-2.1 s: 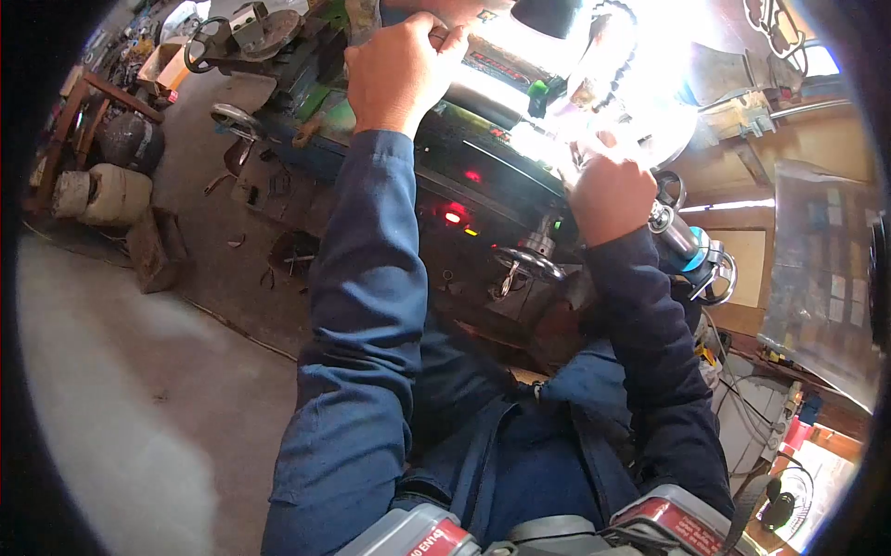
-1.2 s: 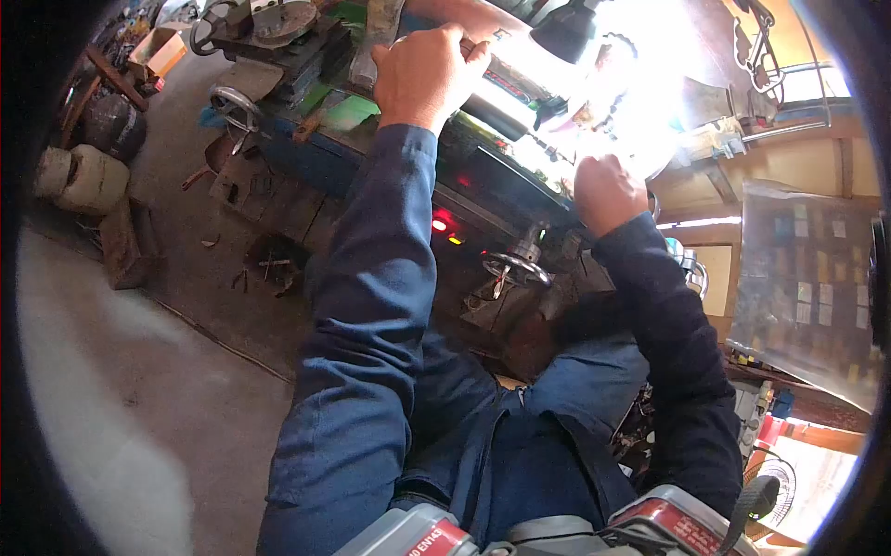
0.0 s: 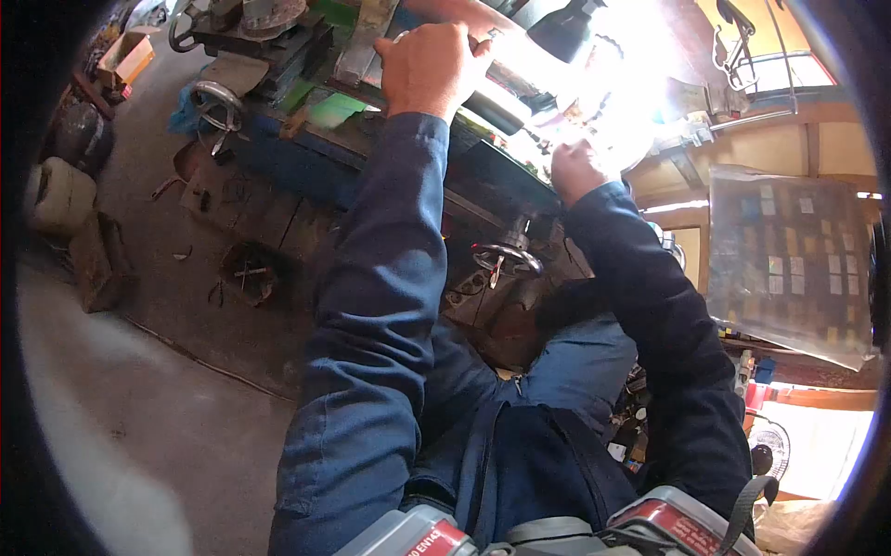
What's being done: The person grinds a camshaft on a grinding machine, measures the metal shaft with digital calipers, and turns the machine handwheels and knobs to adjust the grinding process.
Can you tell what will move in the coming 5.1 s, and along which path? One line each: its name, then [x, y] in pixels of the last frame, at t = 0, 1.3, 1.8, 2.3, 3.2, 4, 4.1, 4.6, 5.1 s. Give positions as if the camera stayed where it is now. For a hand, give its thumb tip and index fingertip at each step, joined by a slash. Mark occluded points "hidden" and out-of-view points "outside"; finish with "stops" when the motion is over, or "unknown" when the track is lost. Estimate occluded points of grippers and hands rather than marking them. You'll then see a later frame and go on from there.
left hand: [487, 44]/[461, 43] [497, 47]/[462, 46] [495, 47]/[462, 46] [494, 46]/[462, 44] [494, 48]/[461, 44] [474, 65]/[454, 63] [475, 67]/[455, 64] [460, 73]/[453, 61] [294, 113]/[269, 117]
right hand: [558, 168]/[560, 157] [566, 165]/[567, 167] [562, 173]/[562, 161] [563, 170]/[562, 165] [560, 173]/[557, 168] [573, 171]/[572, 164] [596, 198]/[596, 197] [579, 323]/[579, 315] [631, 349]/[641, 346]

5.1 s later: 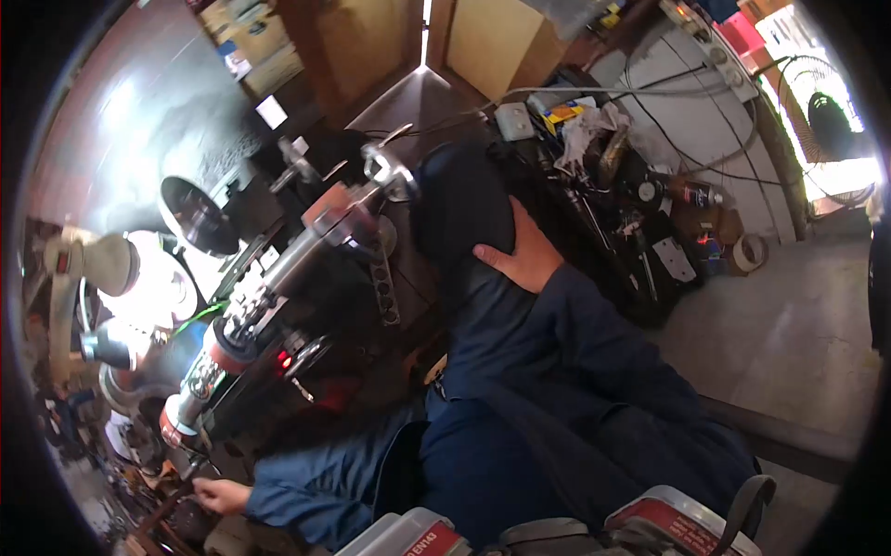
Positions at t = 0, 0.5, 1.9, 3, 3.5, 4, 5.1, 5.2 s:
small metal hex key: hidden hidden [632, 203] [289, 398] [191, 414] hidden [196, 369] [197, 369]
left hand: [195, 480]/[197, 482] [260, 447]/[240, 470] [315, 367]/[303, 367] [288, 432]/[265, 428] [193, 420]/[187, 420] [195, 400]/[187, 392] [189, 375]/[186, 369] [185, 379]/[180, 373]
right hand: [480, 250]/[510, 200] [522, 232]/[524, 238] [637, 200]/[625, 200] [327, 395]/[307, 384] [221, 345]/[199, 328] [213, 375]/[198, 364] [222, 372]/[211, 355] [220, 372]/[206, 354]

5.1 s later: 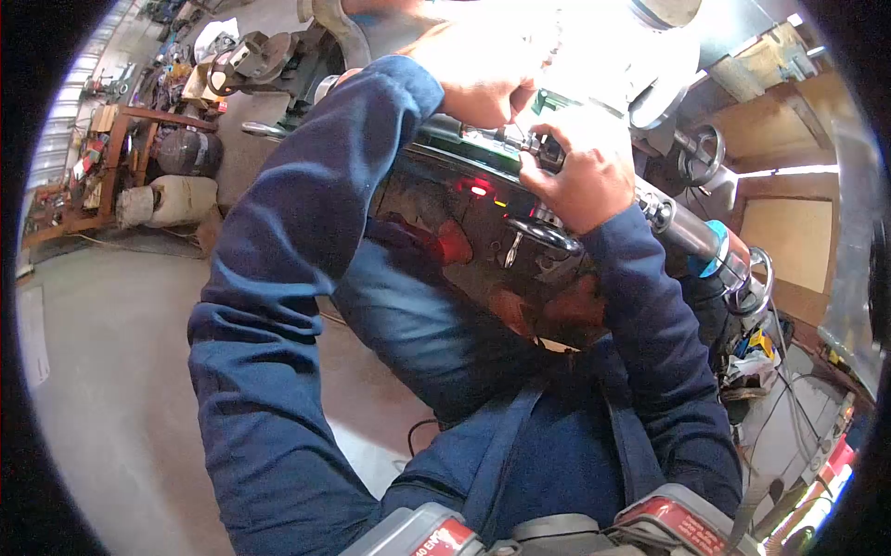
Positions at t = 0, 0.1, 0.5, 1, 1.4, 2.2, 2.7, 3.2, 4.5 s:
left hand: [504, 112]/[505, 102] [504, 109]/[512, 100] [493, 122]/[499, 112] [495, 135]/[494, 129] [494, 124]/[493, 114] [492, 123]/[501, 113] [486, 154]/[494, 133] [515, 166]/[493, 170] [467, 137]/[397, 148]
right hand: [530, 162]/[543, 138] [529, 158]/[544, 131] [531, 159]/[545, 135] [527, 163]/[545, 133] [527, 157]/[545, 130] [525, 172]/[542, 131] [536, 166]/[542, 120] [691, 241]/[678, 230] [796, 285]/[797, 269]

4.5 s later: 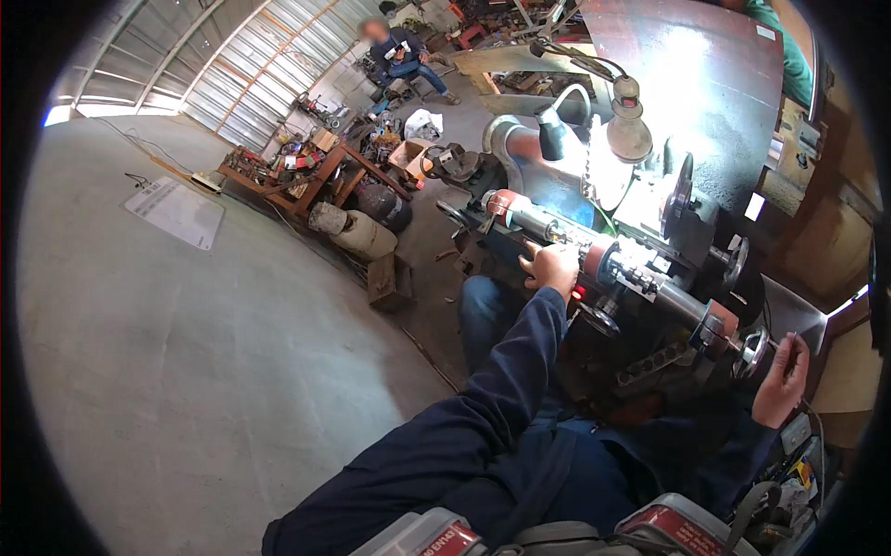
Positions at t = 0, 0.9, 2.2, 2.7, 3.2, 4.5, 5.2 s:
left hand: [562, 245]/[523, 243] [574, 249]/[574, 237] [577, 246]/[580, 230] [571, 246]/[580, 239] [574, 248]/[577, 230] stops
right hand: [788, 342]/[795, 332] [757, 313]/[762, 313] [762, 328]/[771, 318] stops

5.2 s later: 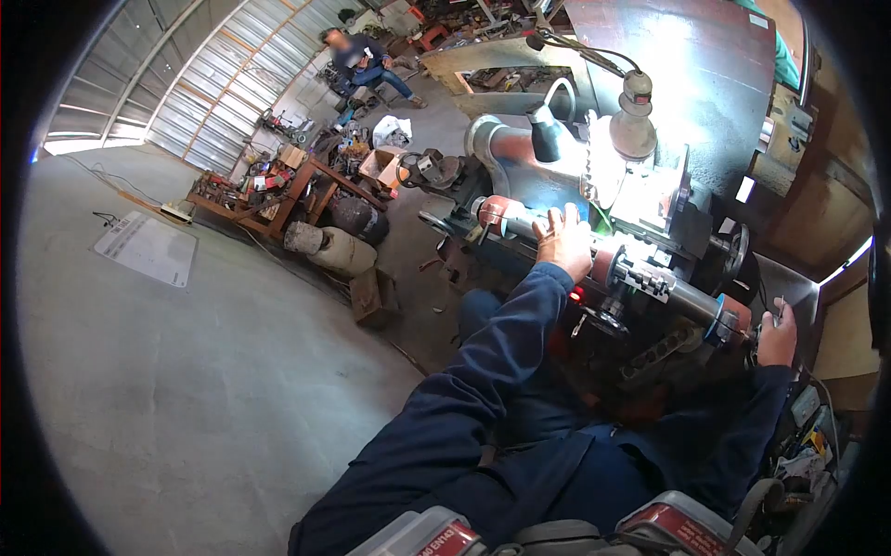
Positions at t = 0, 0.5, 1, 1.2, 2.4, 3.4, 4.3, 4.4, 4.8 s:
left hand: [581, 248]/[581, 235] [580, 245]/[578, 229] [579, 249]/[578, 229] [578, 250]/[577, 230] [579, 253]/[578, 239] [579, 248]/[578, 234] [573, 263]/[567, 240] [582, 260]/[572, 232] [575, 271]/[560, 239]

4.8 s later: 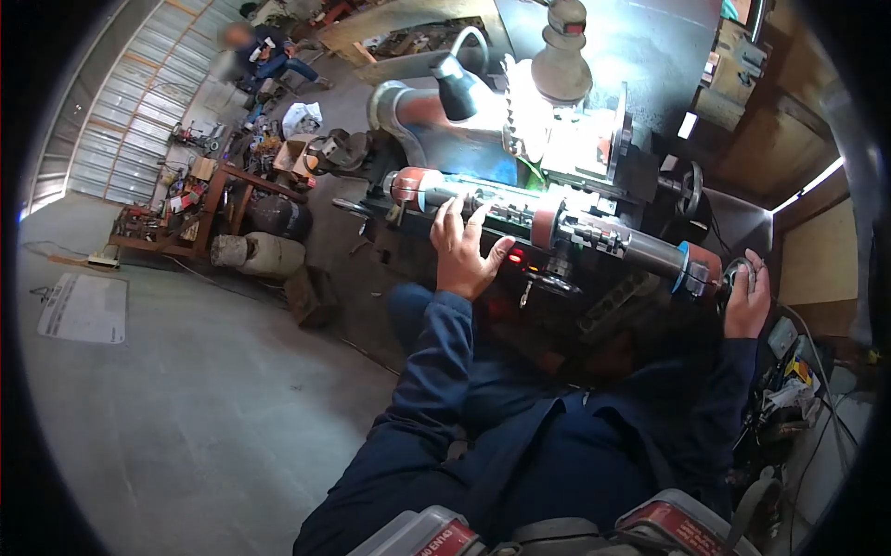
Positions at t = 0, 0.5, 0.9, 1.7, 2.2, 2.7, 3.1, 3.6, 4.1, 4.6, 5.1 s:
chrome spoked spindle handwheel: [738, 282] [736, 287] [736, 287] [734, 286] [745, 289] [748, 292] [750, 292] [749, 292] [748, 289] [769, 292] [764, 288]
steel camshaft: [507, 213] [508, 212] [510, 212] [523, 218] [566, 227] [584, 228] [602, 235] [605, 235] [606, 231] [662, 254] [630, 241]
left hand: [512, 239]/[487, 206] [524, 248]/[500, 208] [526, 246]/[505, 206] [478, 203]/[479, 189] [488, 207]/[490, 190] [511, 252]/[497, 218] [515, 246]/[498, 208] [517, 246]/[500, 209] [489, 235]/[482, 229] [538, 277]/[531, 275] [480, 228]/[475, 218]
right hand: [745, 267]/[746, 253] [745, 290]/[755, 272] [742, 293]/[756, 275] [765, 276]/[771, 263] [755, 278]/[763, 264] [756, 277]/[763, 264] [759, 277]/[766, 265] [757, 277]/[764, 266] [754, 275]/[763, 263] [768, 267]/[770, 265] [762, 266]/[763, 266]

